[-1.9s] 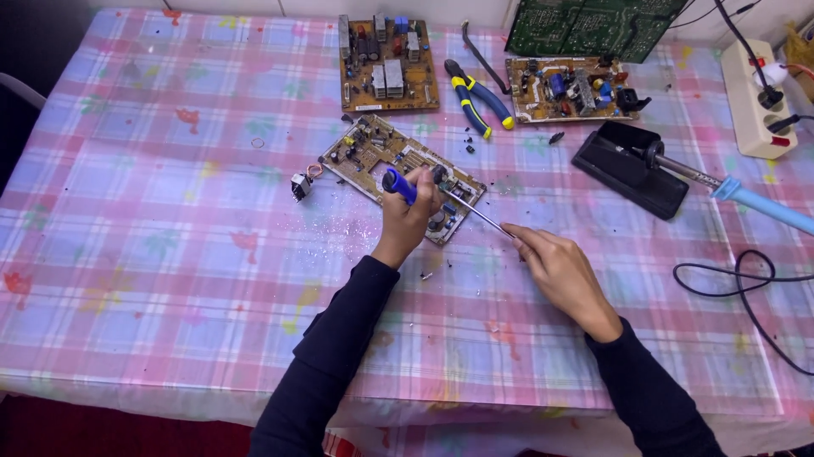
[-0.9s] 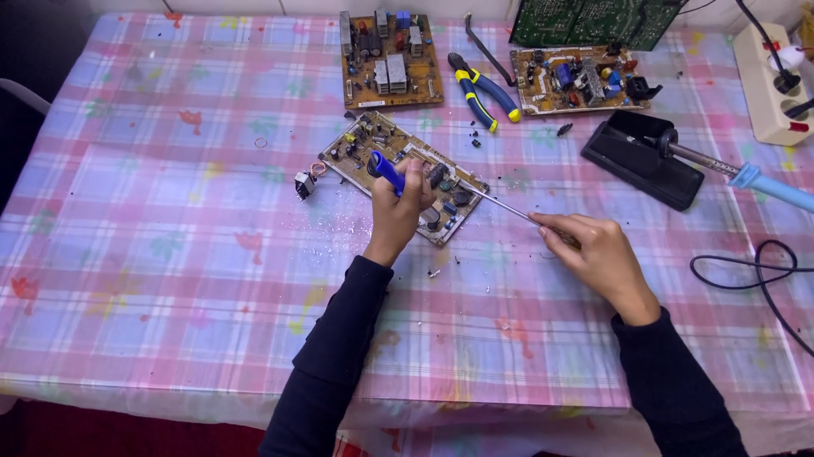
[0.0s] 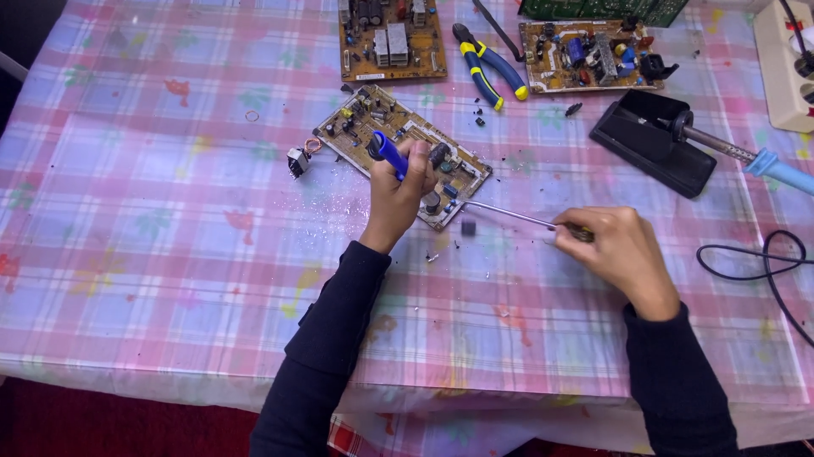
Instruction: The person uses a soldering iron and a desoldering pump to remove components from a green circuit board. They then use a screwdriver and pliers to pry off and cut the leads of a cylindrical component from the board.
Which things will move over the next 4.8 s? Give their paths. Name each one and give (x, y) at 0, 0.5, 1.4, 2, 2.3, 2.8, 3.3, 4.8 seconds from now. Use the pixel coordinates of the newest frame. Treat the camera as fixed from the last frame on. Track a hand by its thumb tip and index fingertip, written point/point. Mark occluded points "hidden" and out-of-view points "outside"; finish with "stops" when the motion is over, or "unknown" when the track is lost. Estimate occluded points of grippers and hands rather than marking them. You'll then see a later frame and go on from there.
blue and silver desoldering pump: (404, 171) (403, 172) (421, 190) (408, 183) (423, 193) (395, 178) (397, 177) (371, 170)
yellow-handled screwdriver: (541, 223) (565, 282) (558, 236) (572, 267) (552, 251) (546, 236) (548, 222) (558, 197)
small black cylindrical coil component: (468, 228) (471, 277) (465, 235) (482, 249) (474, 238) (465, 228) (466, 213) (529, 218)
left hand: (425, 147)/(421, 182) (420, 147)/(418, 184) (432, 160)/(432, 196) (418, 155)/(421, 194) (437, 163)/(433, 201) (400, 144)/(403, 191) (402, 146)/(404, 189) (375, 138)/(387, 167)
right hand: (562, 231)/(557, 227) (598, 289)/(584, 295) (576, 251)/(569, 245) (609, 280)/(591, 275) (574, 263)/(566, 256) (575, 251)/(565, 244) (570, 239)/(562, 232) (561, 204)/(563, 183)

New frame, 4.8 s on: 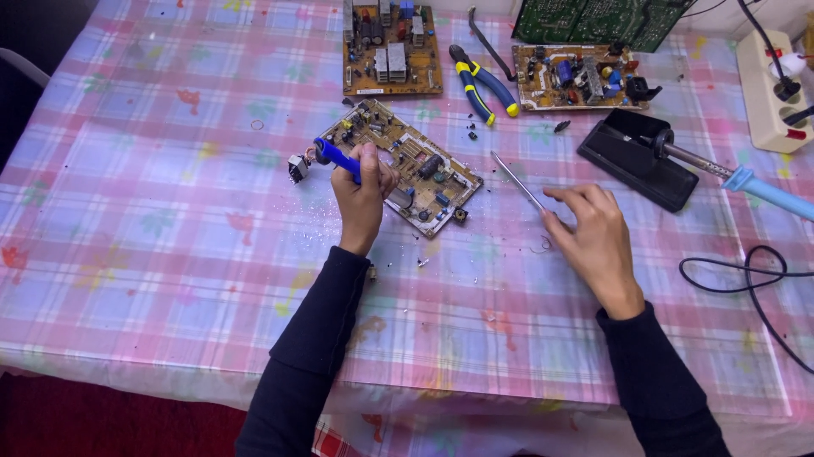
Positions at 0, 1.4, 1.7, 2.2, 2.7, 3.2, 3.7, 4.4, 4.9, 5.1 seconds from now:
blue and silver desoldering pump: (364, 175) (370, 176) (417, 198) (400, 197) (270, 187) (360, 176) (396, 195) (309, 173) (341, 190) (340, 191)
yellow-handled screwdriver: (537, 203) (558, 193) stops
blue and yellow cutting pliers: (478, 81) (607, 136) (642, 145) (652, 156) (584, 183) (583, 180) (593, 180) (654, 162) (610, 174) (555, 208)
brown circuit board with a cutout: (399, 166) (410, 162) (421, 166) (447, 176) stops
small black and white transformer: (299, 168) (299, 168) (299, 168) (299, 168) (304, 165) (403, 150) (449, 176) (368, 164) (322, 158) (318, 158)
left hand: (368, 145)/(379, 173) (390, 157)/(380, 174) (454, 186)/(431, 196) (444, 185)/(413, 194) (299, 180)/(284, 176) (395, 165)/(394, 153) (426, 179)/(439, 182) (340, 158)/(323, 146) (360, 183)/(355, 175) (369, 184)/(353, 170)
right hand: (545, 212)/(546, 193) (632, 182)/(624, 149) (665, 185)/(643, 192) (669, 210)/(654, 204) (607, 223)/(595, 225) (615, 218)/(588, 217) (625, 214)/(599, 213) (678, 197)/(656, 192) (594, 218)/(584, 179) (561, 250)/(546, 231)

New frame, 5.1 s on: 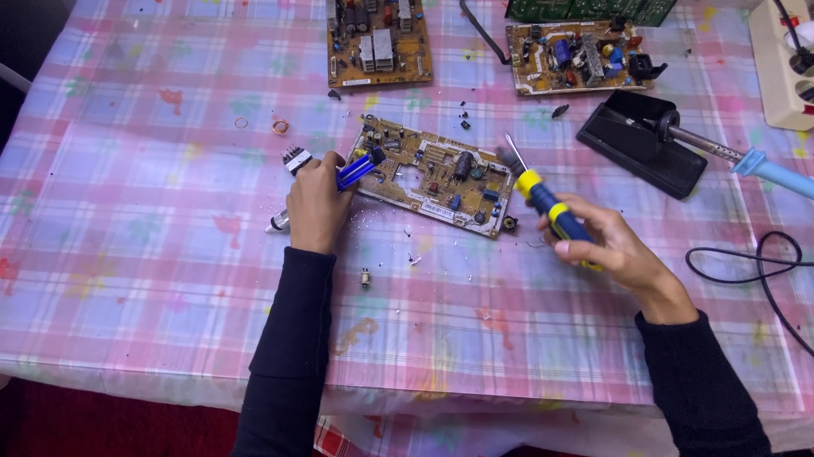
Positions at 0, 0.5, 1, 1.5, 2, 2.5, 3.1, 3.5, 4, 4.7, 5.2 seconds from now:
blue and silver desoldering pump: (326, 190) (321, 185) (317, 177) (323, 185) (306, 176) (257, 187) (271, 170) (315, 174) (312, 174) (273, 167) (266, 190)
blue and yellow cutting pliers: (547, 206) (522, 250) (538, 218) (531, 221) (547, 201) (543, 205) (545, 206) (560, 204) (625, 174) (612, 171) (621, 173)
brown circuit board with a cutout: (430, 175) (433, 172) (439, 155) (436, 151) stops
small black and white transformer: (298, 160) (298, 160) (298, 160) (298, 160) (298, 160) (299, 161) (310, 163) hidden hidden (325, 188) (325, 188)
left hand: (355, 183)/(338, 168) (354, 179)/(334, 158) (357, 159)/(320, 148) (359, 164)/(331, 161) (344, 164)/(321, 155) (288, 166)/(269, 161) (294, 158)/(281, 137) (334, 158)/(331, 146) (332, 155)/(331, 144) (295, 154)/(283, 133) (306, 159)/(285, 146)
right hand: (556, 249)/(540, 228) (541, 289)/(531, 265) (550, 255)/(534, 229) (540, 257)/(528, 229) (547, 238)/(548, 220) (541, 238)/(541, 220) (539, 239)/(542, 218) (554, 239)/(561, 214) (608, 191)/(624, 185) (657, 186)/(596, 185) (693, 192)/(597, 175)

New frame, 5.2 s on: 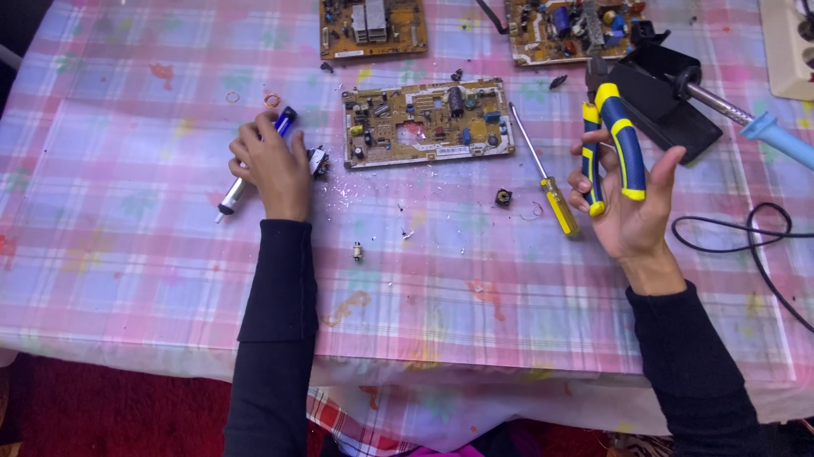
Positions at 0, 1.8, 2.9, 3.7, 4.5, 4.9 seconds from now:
blue and yellow cutting pliers: (610, 137) (656, 129) (575, 158) (534, 184) (523, 189) (584, 151)
small black cylindrical coil component: (504, 197) (504, 197) (484, 175) (440, 154) stops
left hand: (296, 133)/(274, 120) outside (487, 187)/(482, 165) (391, 115)/(388, 91) (299, 149)/(282, 120) (316, 129)/(293, 108)
right hand: (681, 153)/(587, 142) (706, 173)/(626, 134) (652, 198)/(547, 157) (598, 195)/(510, 178) (569, 196)/(506, 181) (644, 174)/(559, 140)

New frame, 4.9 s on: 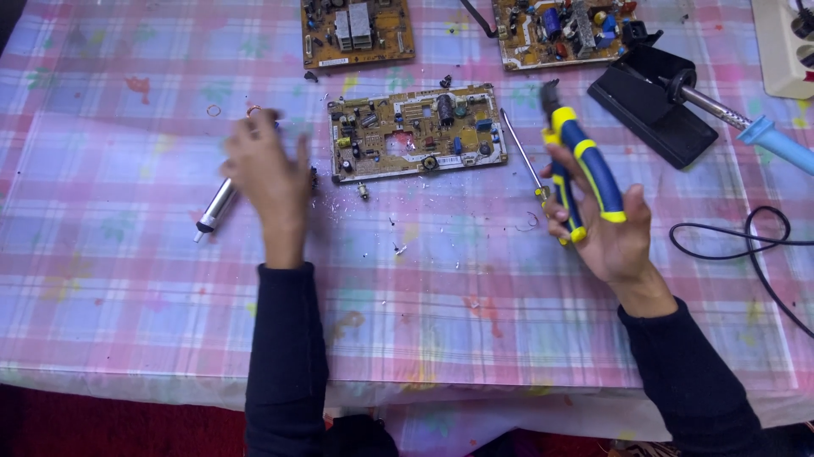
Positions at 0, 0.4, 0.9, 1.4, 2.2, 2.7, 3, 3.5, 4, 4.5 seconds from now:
yellow-handled screwdriver: (535, 179) (535, 179) (367, 89) (380, 125) (389, 133) (391, 135) (393, 132) stops
blue and yellow cutting pliers: (579, 163) (643, 138) (584, 160) (497, 212) (493, 200) (488, 196) (483, 190) (466, 182) (463, 181) (474, 178)
small black cylindrical coil component: (429, 164) (429, 164) (429, 164) (436, 175) (444, 190) stops
left hand: (300, 141)/(274, 120) (551, 230)/(570, 230) (365, 84)/(339, 45) (372, 105)/(357, 76) (366, 113)/(353, 82) (365, 118)/(347, 83) (364, 120)/(346, 83) (369, 119)/(348, 80) (375, 119)/(347, 79) (369, 117)/(350, 89)
right hand: (642, 189)/(552, 150) (706, 181)/(614, 123) (626, 202)/(561, 165) (498, 274)/(481, 225) (526, 243)/(517, 220) (511, 240)/(508, 221) (507, 224)/(511, 208) (468, 215)/(503, 192) (481, 206)/(461, 161) (513, 198)/(494, 164)

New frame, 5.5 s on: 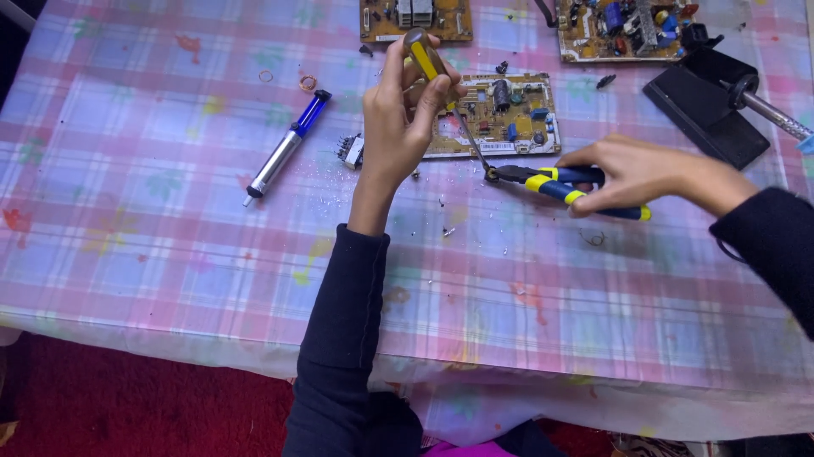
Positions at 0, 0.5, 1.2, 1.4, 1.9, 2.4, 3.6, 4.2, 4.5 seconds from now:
blue and yellow cutting pliers: (561, 184) (560, 177) (551, 142) (555, 152) (560, 175) (554, 172) (569, 165) (552, 156) (558, 144)
left hand: (445, 75)/(437, 48) (461, 81)/(453, 52) (460, 85)/(453, 51) (461, 85)/(454, 54) (465, 85)/(460, 56) (460, 84)/(452, 54) (461, 85)/(451, 53) (463, 94)/(445, 49) (467, 92)/(457, 53)
right hand: (572, 211)/(554, 169) (578, 209)/(577, 178) (554, 126)/(567, 128) (577, 138)/(573, 142) (543, 200)/(562, 193) (553, 189)/(554, 161) (582, 189)/(588, 169) (570, 174)/(574, 156) (586, 169)/(585, 142)

